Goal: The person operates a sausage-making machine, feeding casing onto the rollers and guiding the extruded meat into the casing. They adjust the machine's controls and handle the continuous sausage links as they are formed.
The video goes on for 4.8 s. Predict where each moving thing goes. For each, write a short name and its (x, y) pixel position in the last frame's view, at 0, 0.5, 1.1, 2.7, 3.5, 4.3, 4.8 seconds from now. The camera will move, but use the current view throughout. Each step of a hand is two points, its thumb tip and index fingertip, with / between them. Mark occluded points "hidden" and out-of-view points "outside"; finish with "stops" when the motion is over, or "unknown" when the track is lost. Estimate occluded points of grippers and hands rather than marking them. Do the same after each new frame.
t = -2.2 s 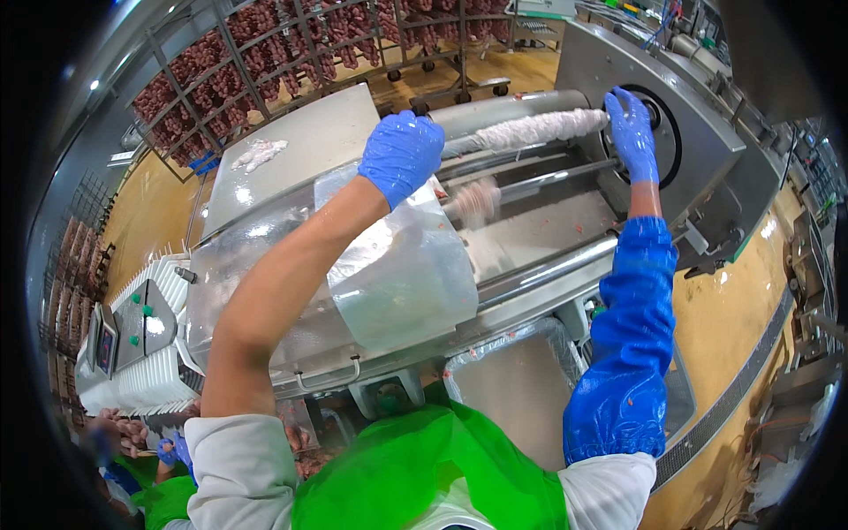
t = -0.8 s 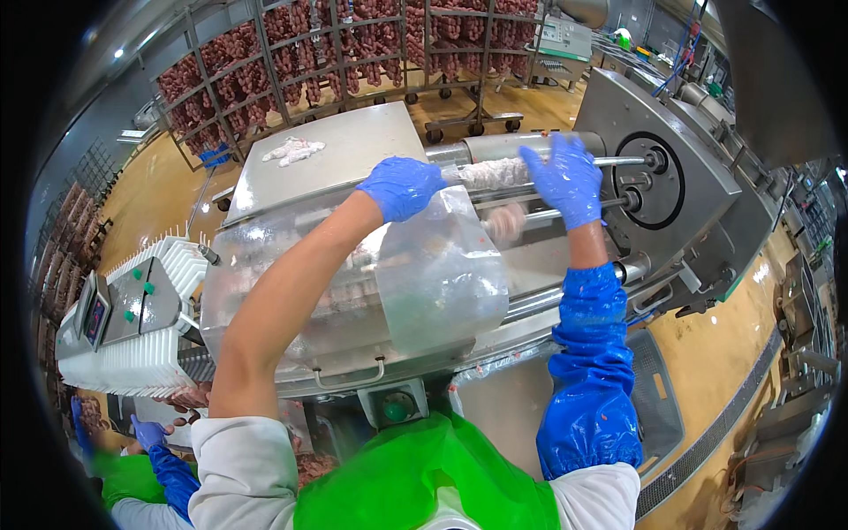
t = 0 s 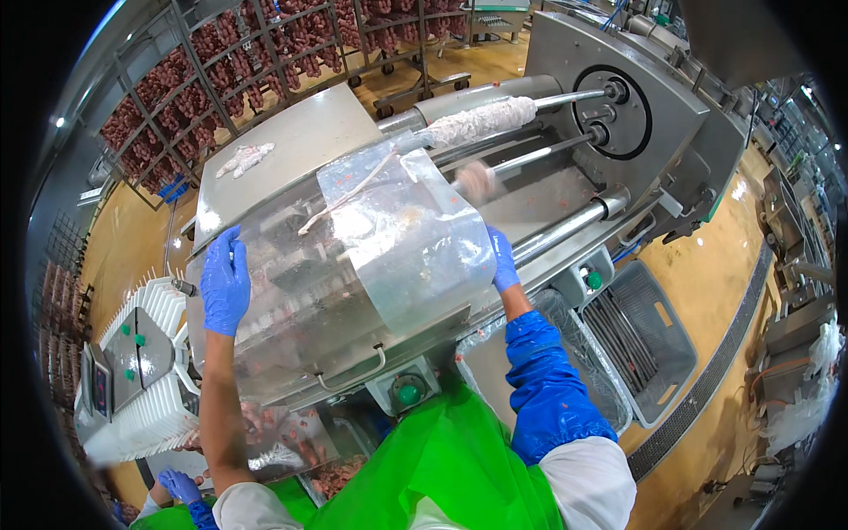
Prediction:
small sausage meat scrap: hidden hidden hidden (307, 447) (307, 447) (312, 460) (315, 469)
left hand: (232, 245)/(230, 230) (235, 240)/(232, 229) (231, 244)/(229, 234) (425, 463)/(433, 463) (319, 400)/(314, 395) (338, 438)/(335, 435) (327, 478)/(325, 468)
right hand: (473, 226)/(472, 217) (465, 203)/(460, 202) (473, 198)/(465, 196) (537, 222)/(540, 220) (537, 215)/(540, 214) (528, 213)/(531, 213) (531, 220)/(533, 220)

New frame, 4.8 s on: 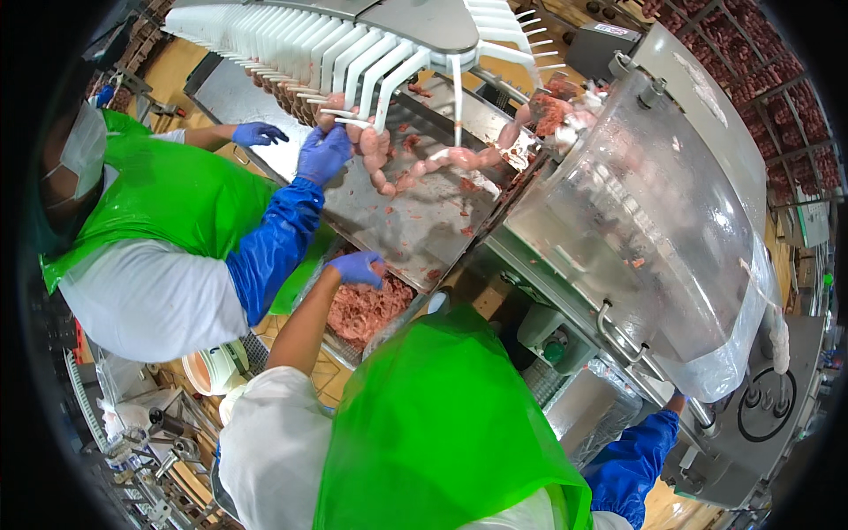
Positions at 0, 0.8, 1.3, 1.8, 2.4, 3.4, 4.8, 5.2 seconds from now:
left hand: (378, 291)/(380, 276) (390, 155)/(397, 158) (420, 156)/(427, 166) (479, 305)/(472, 301) (532, 333)/(532, 325) (537, 339)/(539, 330) stops
right hand: (699, 370)/(697, 369) (687, 351)/(682, 349) (687, 348)/(687, 349) (682, 348)/(681, 348) (681, 343)/(681, 342) (657, 417)/(663, 430) (645, 421)/(649, 436) (646, 424)/(649, 436)

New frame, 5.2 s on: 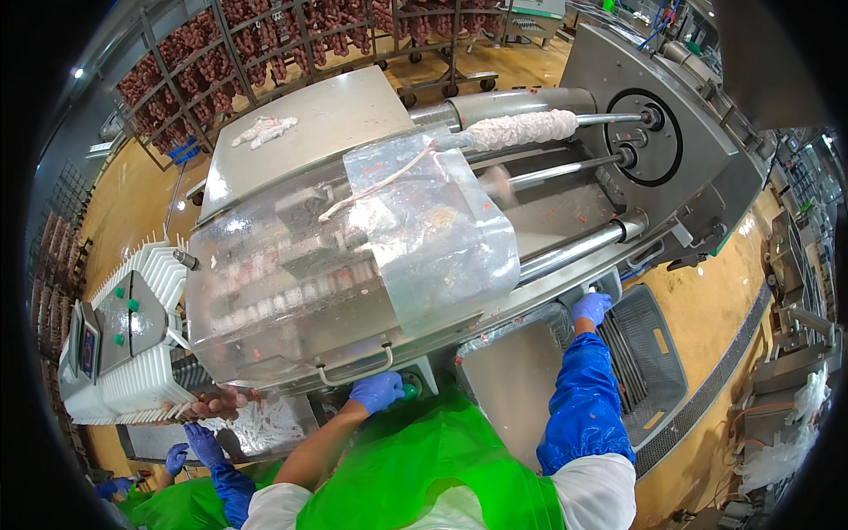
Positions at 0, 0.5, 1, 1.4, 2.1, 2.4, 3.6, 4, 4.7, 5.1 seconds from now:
white shirred sausage casing: (522, 129) (522, 129) (522, 129) (522, 129) (522, 129) (522, 129) (525, 178) (536, 187) stops
left hand: (403, 395)/(397, 391) (403, 394)/(397, 389) (403, 396)/(397, 393) (402, 397)/(395, 394) (399, 395)/(393, 390) (398, 395)/(392, 390) (382, 416)/(379, 409) (385, 410)/(382, 408) (389, 399)/(383, 398) (397, 387)/(383, 395)
right hand: (594, 299)/(611, 299) (596, 299)/(613, 297) (586, 306)/(610, 300) (578, 309)/(597, 303) (575, 307)/(600, 298) (575, 308)/(603, 297) (476, 197)/(474, 173) (492, 272)/(495, 263) (544, 409)/(550, 404) (531, 437)/(542, 428)

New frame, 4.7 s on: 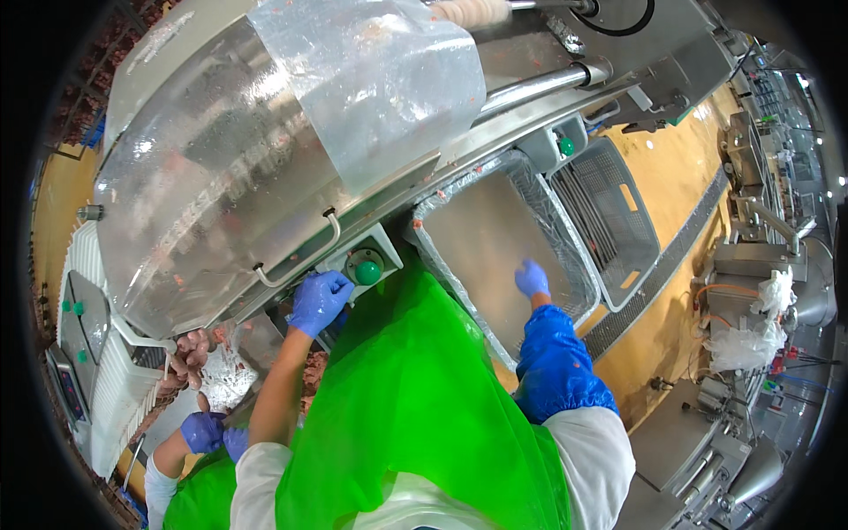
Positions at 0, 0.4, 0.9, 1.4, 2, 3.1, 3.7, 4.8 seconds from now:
white shirred sausage casing on a rod: hidden hidden hidden (528, 256) (585, 290) (602, 264) (593, 270) (522, 241)
left hand: (350, 286)/(344, 287) (356, 270)/(343, 283) (356, 268)/(343, 284) (383, 276)/(368, 270) (450, 213)/(473, 186) (446, 217)/(482, 161) (462, 255)/(450, 236) (401, 275)/(396, 243)
right hand: (518, 271)/(523, 264) (507, 302)/(517, 291) (482, 276)/(489, 268) (520, 273)/(520, 255) (570, 257)/(573, 241) (576, 197)/(582, 179) (556, 187)/(570, 153) (503, 218)/(502, 216)

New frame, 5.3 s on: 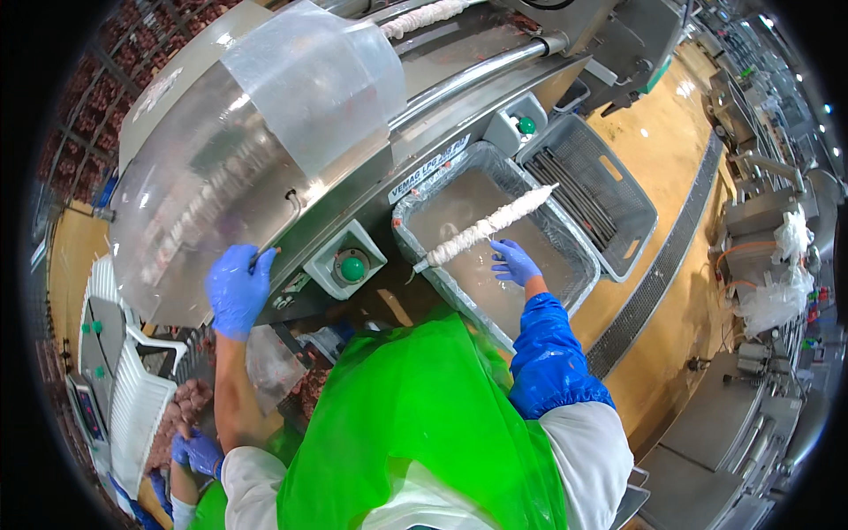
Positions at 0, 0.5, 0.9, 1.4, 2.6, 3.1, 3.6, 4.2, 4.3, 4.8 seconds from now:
white shirred sausage casing: (424, 16) (424, 16) (430, 13) (425, 14) (419, 15) (383, 10) stops
clear hinged machine guard: (252, 159) (149, 63) (174, 34) (150, 40) stops
string of pink sausage links: hidden (173, 180) (173, 180) (173, 180) (173, 180) (167, 191) (152, 188) (143, 185) (137, 185) (142, 239)
right hand: (495, 242)/(498, 242) (504, 190)/(517, 180) (384, 58)/(374, 36) (371, 47)/(365, 41) (383, 53)/(383, 37) (350, 128)/(360, 101) (354, 125)/(368, 103) (351, 126)/(358, 106) stops

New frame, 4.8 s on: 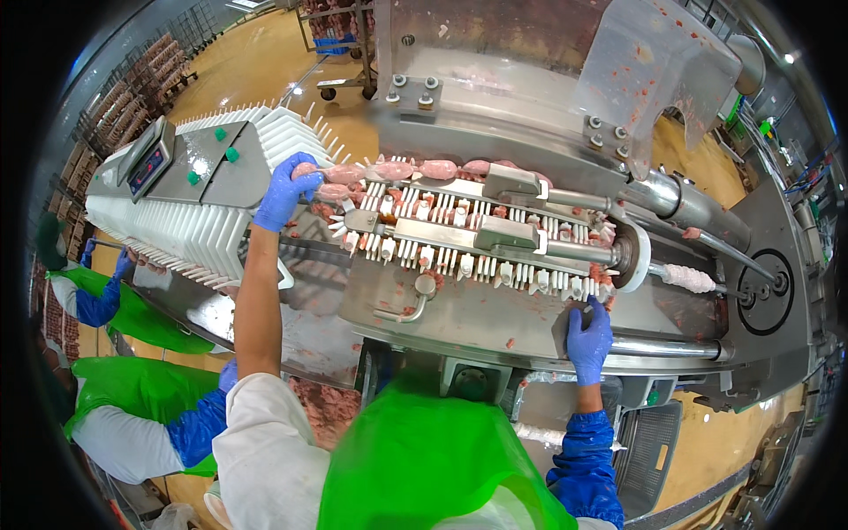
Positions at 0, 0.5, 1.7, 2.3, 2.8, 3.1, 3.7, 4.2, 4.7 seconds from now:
string of pink sausage links: (347, 174) (353, 175) (445, 193) (455, 192) (445, 165) (425, 157) (435, 186) (389, 125) (423, 107)
left hand: (317, 177)/(315, 173) (326, 178)/(318, 176) (365, 163)/(370, 166) (363, 125)/(363, 137) (312, 111)/(317, 98) (291, 135)/(305, 116) (330, 160)/(329, 151) (353, 119)/(359, 110) (386, 151)/(390, 147)
right hand: (578, 311)/(591, 300) (577, 309)/(591, 296) (514, 112)/(520, 113) (529, 125)/(531, 127) (563, 113)/(565, 119) (608, 94)/(614, 81) outside outside unknown

